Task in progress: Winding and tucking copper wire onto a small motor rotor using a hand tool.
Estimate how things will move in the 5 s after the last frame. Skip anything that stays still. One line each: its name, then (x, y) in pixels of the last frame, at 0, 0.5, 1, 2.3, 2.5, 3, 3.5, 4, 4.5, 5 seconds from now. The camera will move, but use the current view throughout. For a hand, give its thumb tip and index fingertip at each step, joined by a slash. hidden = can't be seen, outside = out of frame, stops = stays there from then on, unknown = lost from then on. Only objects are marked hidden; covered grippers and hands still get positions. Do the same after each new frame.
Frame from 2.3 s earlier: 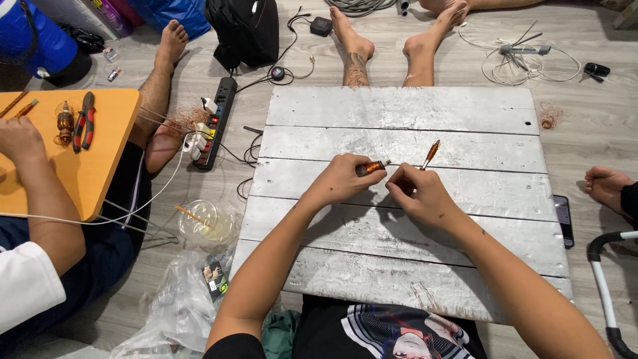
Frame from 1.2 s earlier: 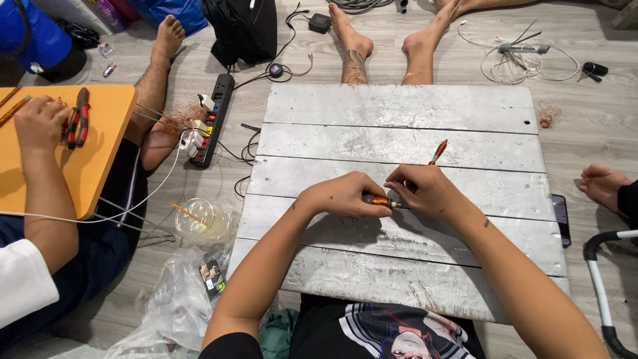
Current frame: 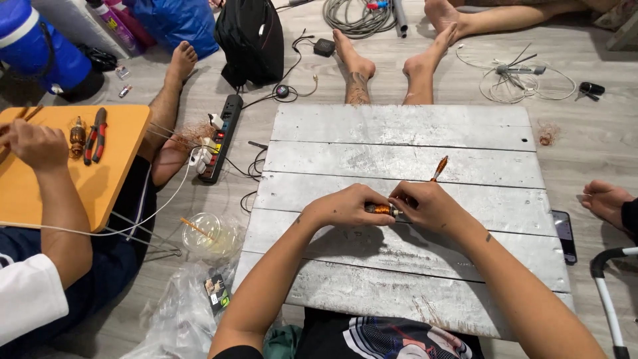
small motor rotor with copper windings: (377, 208) (380, 211) (371, 189) (360, 169) (360, 169) (357, 168) (365, 169) stops
thin rod tool wrapped in copper wire: (432, 182) (431, 181) (428, 184) (427, 184) (428, 181) (422, 173) (421, 171) (421, 183) (424, 179) (426, 178)
left hand: (388, 222)/(389, 217) (393, 222)/(384, 223) (387, 199)/(383, 189) (377, 170)/(366, 185) (377, 171)/(366, 186) (374, 168)/(363, 183) (381, 165)/(380, 181) (377, 162)/(378, 180) stops
right hand: (392, 202)/(395, 200) (391, 201)/(392, 200) (391, 197)/(390, 193) (401, 187)/(397, 179) (403, 182)/(399, 175) (406, 168)/(407, 166) (408, 169)/(408, 169) (409, 182)/(406, 183) (412, 178)/(408, 178) (417, 175)/(414, 179)

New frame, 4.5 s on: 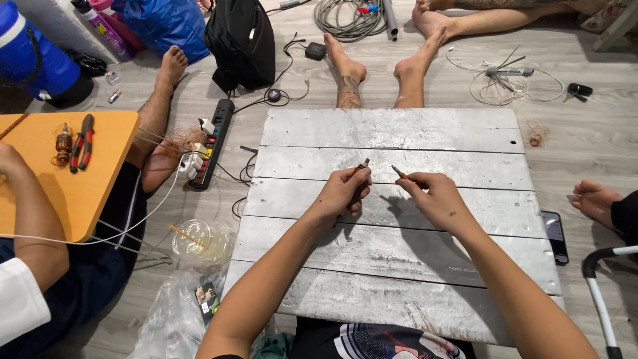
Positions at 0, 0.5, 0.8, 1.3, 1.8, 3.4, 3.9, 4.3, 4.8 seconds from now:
thin rod tool wrapped in copper wire: (415, 183) (416, 183) (417, 184) (419, 184) (419, 185) (420, 184) (423, 178) (421, 176) (422, 171)
right hand: (402, 182)/(400, 182) (408, 179)/(405, 183) (406, 183)/(405, 183) (408, 182)/(410, 181) (408, 184)/(410, 182) (409, 183)/(404, 186) (414, 175)/(412, 170) (412, 171)/(407, 172) (416, 164)/(408, 168)

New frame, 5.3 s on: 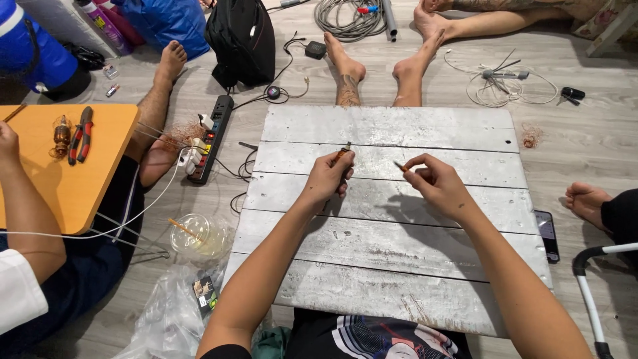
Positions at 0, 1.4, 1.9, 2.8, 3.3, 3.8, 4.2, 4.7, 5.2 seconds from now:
small motor rotor with copper windings: (339, 158) (287, 145) (311, 150) (332, 148) (330, 147) (328, 147) (341, 156) (365, 178) (368, 217)
thin rod tool wrapped in copper wire: (419, 177) (470, 158) (436, 177) (436, 170) (436, 164) stops
left hand: (351, 152)/(352, 167) (290, 127)/(297, 143) (321, 139)/(323, 157) (343, 140)/(343, 157) (335, 141)/(334, 154) (338, 142)/(338, 157) (361, 161)/(350, 176) (380, 184)/(367, 194) (377, 225)/(359, 232)
right hand: (407, 174)/(404, 170) (454, 158)/(452, 151) (430, 174)/(412, 159) (280, 23)/outside outside outside (381, 162)/(374, 106) (383, 195)/(381, 193) (380, 200)/(379, 197)

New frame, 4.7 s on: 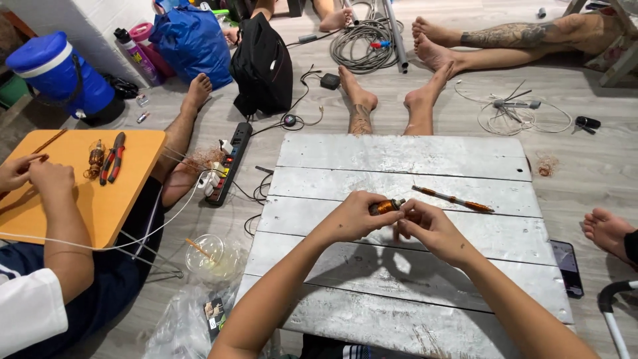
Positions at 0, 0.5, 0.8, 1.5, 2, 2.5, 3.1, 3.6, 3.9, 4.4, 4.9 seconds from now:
small motor rotor with copper windings: (381, 207) (384, 246) (371, 214) (381, 248) (365, 212) (377, 244) (366, 210) (375, 246) (379, 247) (370, 211) (364, 199)
thin rod tool wrapped in copper wire: (453, 199) (453, 199) (453, 199) (453, 199) (453, 199) (446, 210) (432, 218) (430, 209) (435, 215) (429, 216) (425, 205)
left hand: (396, 214)/(384, 223) (393, 254)/(375, 260) (381, 227)/(369, 228) (385, 259)/(372, 263) (375, 222)/(368, 230) (384, 255)/(367, 262) (379, 219)/(368, 230) (381, 260)/(366, 266) (386, 258)/(368, 260) (382, 214)/(373, 228) (378, 202)/(371, 213)
right hand: (399, 225)/(396, 222) (396, 229)/(395, 226) (387, 227)/(387, 226) (388, 229)/(388, 225) (383, 229)/(383, 229) (387, 225)/(386, 221) (383, 226)/(381, 227) (385, 230)/(387, 228) (388, 230)/(386, 226) (386, 226)/(386, 220) (400, 215)/(395, 207)

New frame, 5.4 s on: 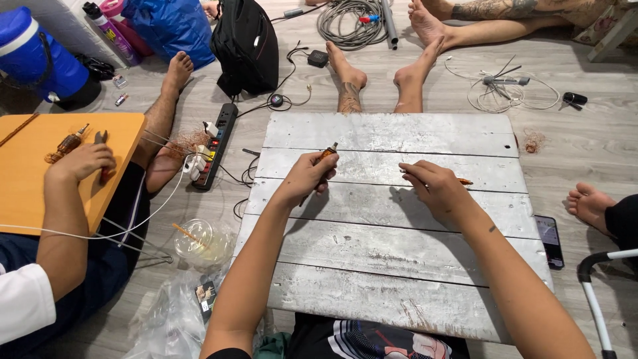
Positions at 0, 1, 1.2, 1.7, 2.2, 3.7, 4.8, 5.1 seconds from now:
small motor rotor with copper windings: (324, 158) (274, 144) (259, 143) (291, 146) (342, 178) (359, 213) (367, 229) (361, 208)
thin rod tool wrapped in copper wire: (436, 177) (483, 164) (499, 160) (456, 169) (444, 170) (447, 170) (447, 170) (433, 189)
left hand: (336, 157)/(334, 169) (279, 132)/(282, 146) (264, 129)/(268, 142) (299, 138)/(302, 152) (356, 185)/(350, 192) (360, 230)/(352, 228) (366, 247)/(357, 244) (366, 225)/(354, 225)
right hand: (404, 176)/(398, 166) (454, 164)/(448, 155) (470, 159)/(463, 149) (428, 172)/(418, 166) (417, 175)/(411, 166) (371, 211)/(371, 212) (374, 203)/(375, 203) (368, 216)/(368, 214)

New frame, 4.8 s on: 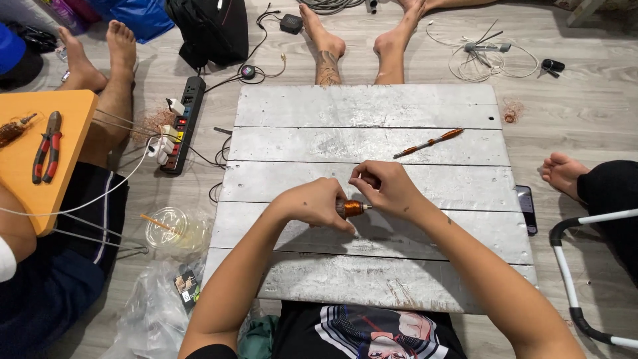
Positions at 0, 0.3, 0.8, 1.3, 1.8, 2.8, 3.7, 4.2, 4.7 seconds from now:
small motor rotor with copper windings: (348, 208) (341, 186) (341, 197) (332, 176) (325, 161) (278, 128) (284, 129) (291, 134) (275, 130)
thin rod tool wrapped in copper wire: (429, 143) (416, 163) (408, 169) (393, 178) (387, 167) (405, 151) (402, 144) (407, 139) (406, 167)
left hand: (348, 227)/(337, 224) (347, 204)/(334, 205) (350, 224)/(338, 219) (345, 199)/(329, 191) (336, 173)/(333, 174) (291, 129)/(291, 140) (297, 132)/(295, 142) (302, 136)/(302, 145) (286, 133)/(285, 142)
right hand: (355, 181)/(355, 181) (348, 195)/(349, 193) (356, 187)/(353, 189) (349, 192)/(348, 192) (351, 184)/(349, 175) (393, 149)/(391, 144) (399, 140)/(397, 139) (409, 135)/(399, 135) (398, 169)/(403, 164)

